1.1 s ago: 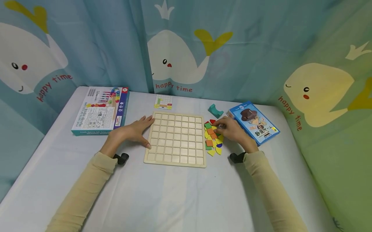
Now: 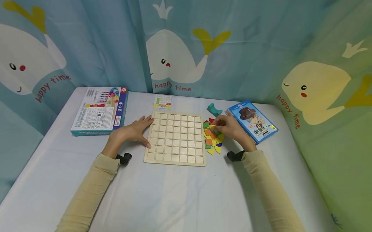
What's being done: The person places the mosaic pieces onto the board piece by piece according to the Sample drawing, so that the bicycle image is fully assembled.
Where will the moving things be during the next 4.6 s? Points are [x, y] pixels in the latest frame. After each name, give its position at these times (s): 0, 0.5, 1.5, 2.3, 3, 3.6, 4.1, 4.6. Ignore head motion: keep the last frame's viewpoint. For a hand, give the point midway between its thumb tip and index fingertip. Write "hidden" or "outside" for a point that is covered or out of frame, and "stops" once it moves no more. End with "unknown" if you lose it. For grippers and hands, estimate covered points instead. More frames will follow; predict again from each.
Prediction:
yellow mosaic piece: [212, 127] [203, 126] [181, 128] [170, 128] stops
right hand: [220, 127] [211, 126] [190, 128] [177, 127] [176, 127] [189, 127] [203, 126] [213, 126]

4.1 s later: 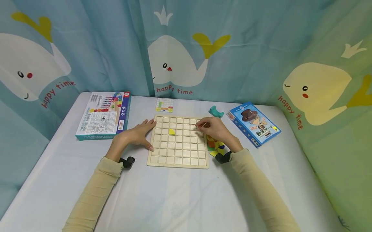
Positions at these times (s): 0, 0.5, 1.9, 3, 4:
green square mosaic piece: hidden [208, 128] [199, 127] [171, 128] [165, 131]
right hand: [204, 128] [214, 128] [207, 124] [181, 127] [173, 131]

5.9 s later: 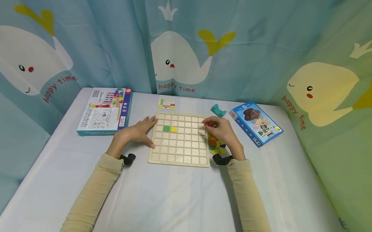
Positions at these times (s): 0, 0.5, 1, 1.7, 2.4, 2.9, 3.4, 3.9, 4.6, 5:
green square mosaic piece: [222, 133] [222, 133] [222, 133] [221, 132] [219, 130] [210, 127] [201, 128] [191, 129] [180, 131] [172, 133]
right hand: [210, 125] [223, 127] [230, 131] [230, 133] [228, 127] [219, 125] [210, 127] [201, 129] [190, 131] [182, 133]

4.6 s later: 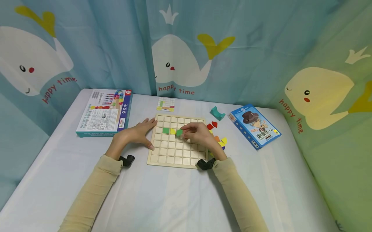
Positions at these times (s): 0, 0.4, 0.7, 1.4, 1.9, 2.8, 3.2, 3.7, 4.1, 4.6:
green square mosaic piece: [180, 133] [172, 135] [168, 136] [165, 136] stops
right hand: [189, 133] [181, 135] [177, 136] [173, 137] [177, 137] [201, 137] [210, 141] [216, 147] stops

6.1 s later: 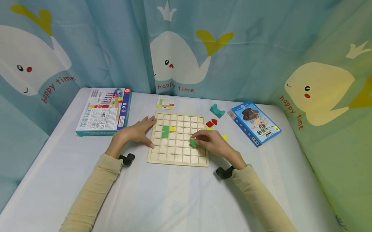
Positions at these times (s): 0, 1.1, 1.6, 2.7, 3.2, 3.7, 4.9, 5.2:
green square mosaic piece: [194, 143] [173, 140] [166, 141] stops
right hand: [201, 141] [182, 140] [175, 141] [179, 141] [194, 142] [206, 144] [223, 154] [221, 152]

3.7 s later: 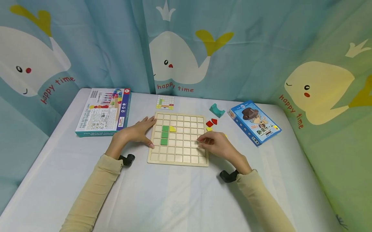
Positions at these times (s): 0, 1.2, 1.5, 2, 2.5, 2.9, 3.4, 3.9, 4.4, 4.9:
yellow mosaic piece: hidden [215, 152] [213, 151] [199, 147] [186, 145] [176, 143] [165, 144] [158, 147] [155, 149] [155, 149]
right hand: [206, 144] [223, 154] [221, 152] [208, 146] [194, 143] [184, 142] [173, 142] [166, 144] [162, 147] [162, 147]

